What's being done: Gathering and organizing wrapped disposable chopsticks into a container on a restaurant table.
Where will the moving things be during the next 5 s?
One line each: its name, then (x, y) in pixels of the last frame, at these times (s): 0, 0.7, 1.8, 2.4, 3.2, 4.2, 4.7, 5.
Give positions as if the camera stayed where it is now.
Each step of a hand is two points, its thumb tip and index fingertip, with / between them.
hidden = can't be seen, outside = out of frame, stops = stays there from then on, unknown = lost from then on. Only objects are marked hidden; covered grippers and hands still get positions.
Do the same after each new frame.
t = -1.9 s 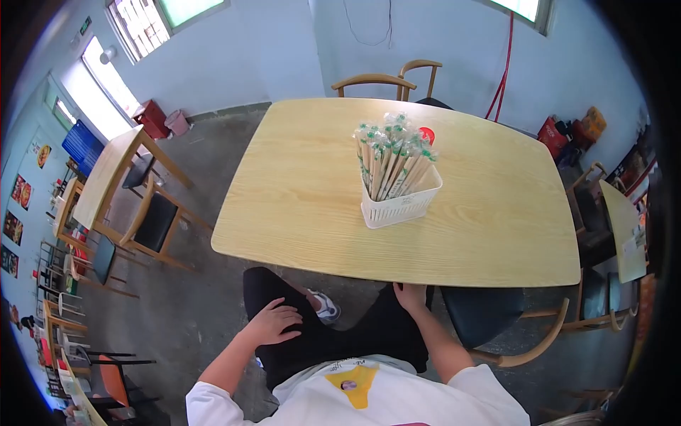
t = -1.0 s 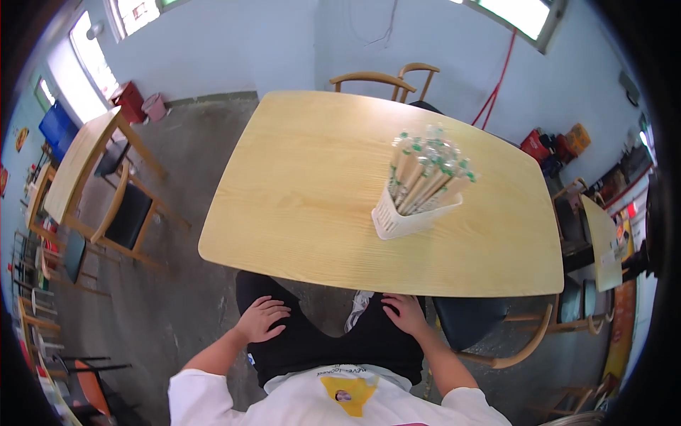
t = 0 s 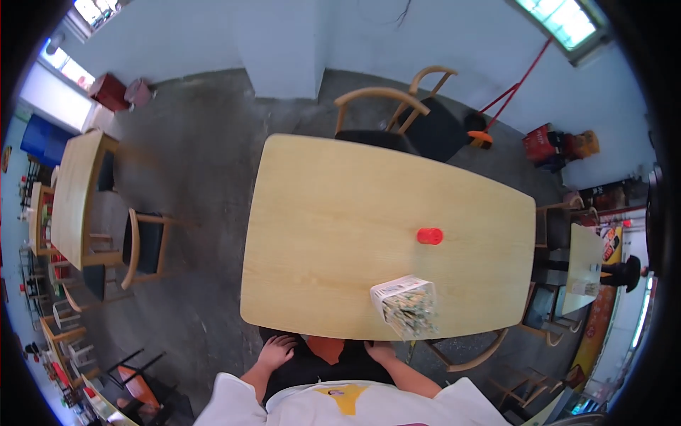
orange chair with black backrest: (326, 349) (326, 349) (342, 360) (353, 361) (345, 324) (356, 322) stops
left hand: (293, 352)/(296, 343) (230, 311)/(232, 314) (217, 335)/(215, 328) (192, 336)/(192, 329) (189, 295)/(190, 293) (294, 335)/(289, 329) (345, 360)/(341, 357) (376, 357)/(369, 354)
right hand: (366, 341)/(373, 333) (348, 396)/(352, 398) (321, 397)/(326, 401) (349, 386)/(349, 387) (334, 358)/(331, 356) (291, 417)/(287, 413) (290, 419)/(286, 416) outside

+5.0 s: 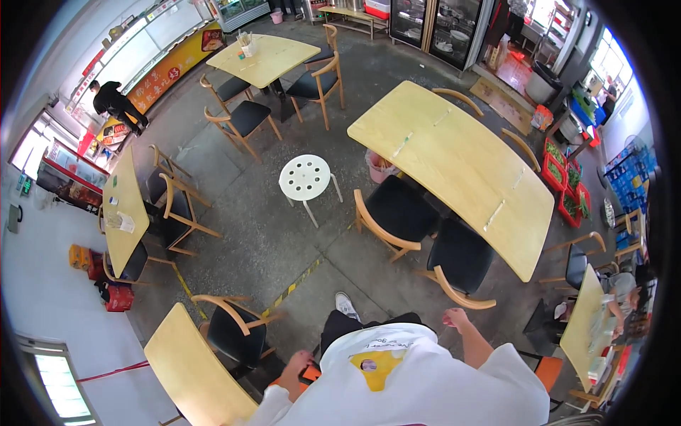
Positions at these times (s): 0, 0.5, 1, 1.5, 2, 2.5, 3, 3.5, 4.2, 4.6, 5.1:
wrapped chopstick pair: (494, 215) (494, 215) (494, 215) (476, 222) (461, 205) (437, 181) (429, 185) (423, 181) hidden hidden hidden
wrapped chopstick pair: (525, 179) (525, 179) (525, 179) (525, 179) (525, 179) (525, 179) (513, 186) (462, 216) hidden hidden hidden
wrapped chopstick pair: (402, 145) (402, 145) (402, 145) (402, 145) (402, 145) (402, 145) (402, 145) (402, 145) (402, 145) (418, 160) (408, 170)
small bunch of wrapped chopsticks: hidden hidden hidden hidden hidden hidden hidden hidden (355, 201) (355, 212) (397, 191)
left hand: (311, 351)/(316, 355) (314, 247)/(316, 250) (380, 230)/(383, 235) (393, 222)/(396, 229) (448, 220)/(452, 228) (413, 196)/(415, 203) (400, 213)/(403, 221) (414, 205)/(415, 212) (360, 186)/(361, 192) (360, 199)/(362, 205) (402, 178)/(406, 183)
right hand: (443, 313)/(441, 317) (430, 306)/(428, 306) (477, 248)/(481, 255) (463, 234)/(460, 238) (441, 233)/(439, 238) (500, 213)/(507, 213) (506, 205)/(509, 204) (452, 234)/(453, 234) (415, 181)/(414, 170) (408, 177)/(407, 174) (402, 185)/(404, 186)

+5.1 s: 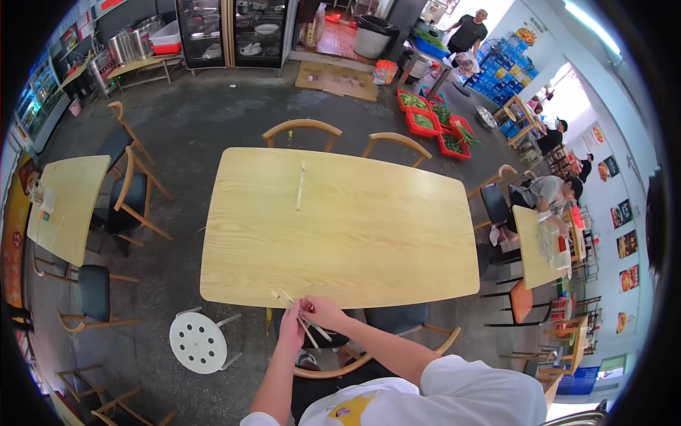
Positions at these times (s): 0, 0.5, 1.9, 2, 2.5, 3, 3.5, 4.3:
small bunch of wrapped chopsticks: (300, 322) (286, 350) (319, 351) (310, 367) outside outside outside (102, 416)
left hand: (294, 302)/(301, 302) (279, 334)/(283, 345) (313, 343)/(320, 340) (312, 353)/(314, 349) (252, 417)/outside outside outside (95, 408)/(101, 417)
right hand: (300, 313)/(302, 307) (324, 235)/(326, 218) (342, 369)/(340, 362) (335, 381)/(334, 373) (331, 415)/(332, 408) outside/(219, 422) (207, 415)/(210, 408) (116, 396)/(121, 392)

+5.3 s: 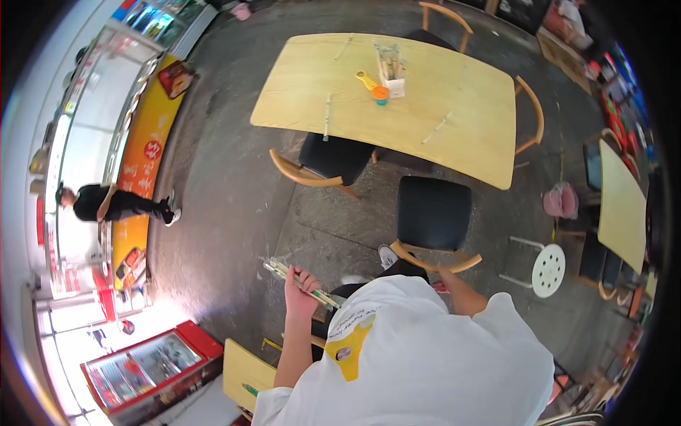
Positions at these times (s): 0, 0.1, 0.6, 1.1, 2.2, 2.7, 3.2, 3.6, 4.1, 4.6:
wooden chair with black seat: (434, 216) (434, 216) (434, 225) (436, 252) hidden hidden hidden hidden hidden hidden
small bunch of wrapped chopsticks: (301, 281) (303, 268) (293, 201) (335, 162) (407, 149) (413, 134) (422, 141) (411, 141) (415, 134) (423, 130)
wrapped chopstick pair: (436, 128) (436, 128) (436, 128) (436, 128) (436, 128) (436, 128) (436, 128) (436, 128) (447, 124) (431, 113)
left hand: (292, 266)/(299, 271) (297, 249)/(303, 255) (298, 183)/(299, 190) (348, 146)/(348, 154) (416, 151)/(420, 164) (417, 139)/(425, 146) (417, 127)/(424, 123) (408, 123)/(414, 123) (408, 118)/(415, 116) (418, 114)/(424, 113)
right hand: (436, 266)/(436, 276) (435, 265)/(430, 275) (440, 287)/(438, 290) (423, 320)/(420, 321) (455, 214)/(460, 212) (462, 203)/(466, 196) (479, 224)/(476, 222) (459, 131)/(453, 122) (470, 137)/(472, 133) (443, 128)/(445, 126)

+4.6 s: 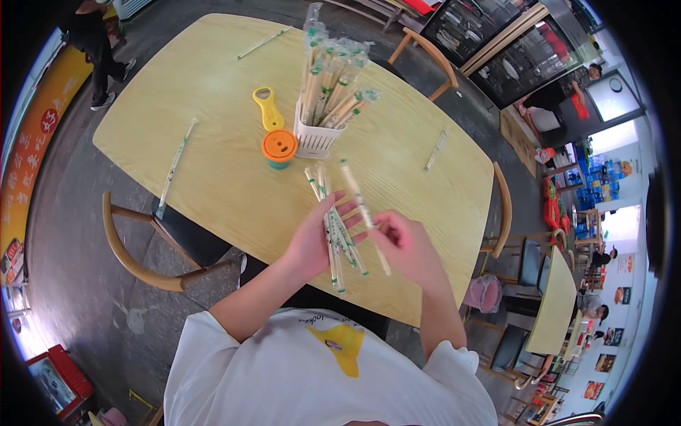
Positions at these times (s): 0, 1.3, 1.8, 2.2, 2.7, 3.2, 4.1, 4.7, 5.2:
small bunch of wrapped chopsticks: (335, 226) (339, 232) (329, 238) (343, 238) (365, 227) (358, 224) (381, 230) (384, 222) (376, 220)
wrapped chopstick pair: (436, 149) (407, 206) hidden hidden hidden hidden hidden hidden hidden
wrapped chopstick pair: (177, 167) (177, 167) (177, 167) (177, 167) (190, 163) (313, 223) hidden hidden hidden
wrapped chopstick pair: (263, 43) (263, 43) (263, 43) (263, 43) (263, 43) (263, 43) (263, 43) (257, 58) (267, 160)
left hand: (335, 199)/(345, 194) (340, 203)/(354, 200) (333, 210)/(346, 213) (272, 225)/(275, 213) (185, 185)/(176, 185) (312, 236)/(303, 243) (248, 65)/(243, 62) (242, 77)/(242, 79) (255, 190)/(251, 176)
right hand: (372, 236)/(376, 229) (408, 210)/(409, 209) (339, 259)/(340, 256) (336, 255)/(330, 245) (356, 230)/(347, 222) (349, 223)/(339, 217) (382, 230)/(373, 226) (384, 223)/(378, 219) (373, 215)/(362, 206)

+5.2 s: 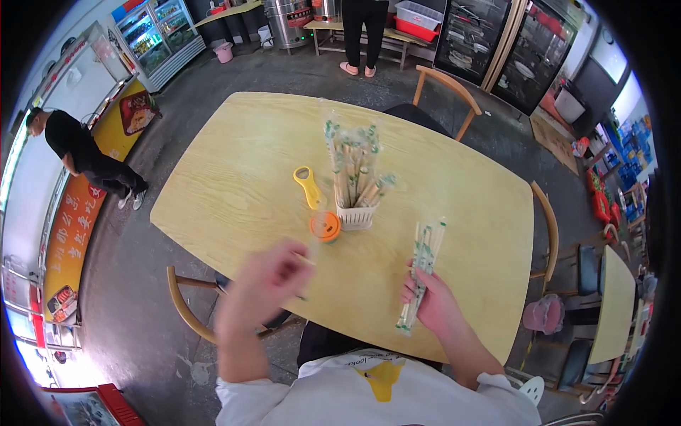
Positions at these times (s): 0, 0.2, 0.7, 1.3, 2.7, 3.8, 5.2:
small bunch of wrapped chopsticks: (421, 275) (414, 274) (410, 277) (446, 272) (420, 286) (433, 291) (433, 291)
wrapped chopstick pair: (314, 245) (397, 291) hidden hidden hidden hidden hidden
large bunch of wrapped chopsticks: (356, 168) (356, 168) (356, 168) (349, 158) (405, 179) (412, 178) (494, 211)
white slotted plastic basket: (355, 212) (355, 212) (355, 212) (355, 207) (388, 235) stops
left hand: (308, 266)/(304, 254) (381, 287)/(375, 277) (394, 293)/(388, 290) (367, 198)/(318, 160) (398, 295)/(397, 286) (408, 213)/(393, 160) (450, 249)/(468, 226)
right hand: (420, 270)/(410, 262) (411, 264)/(398, 261) (398, 276)/(393, 279) (436, 286)/(435, 274) (435, 291)/(432, 277) (392, 187)/(400, 160) (527, 181)/(520, 168)

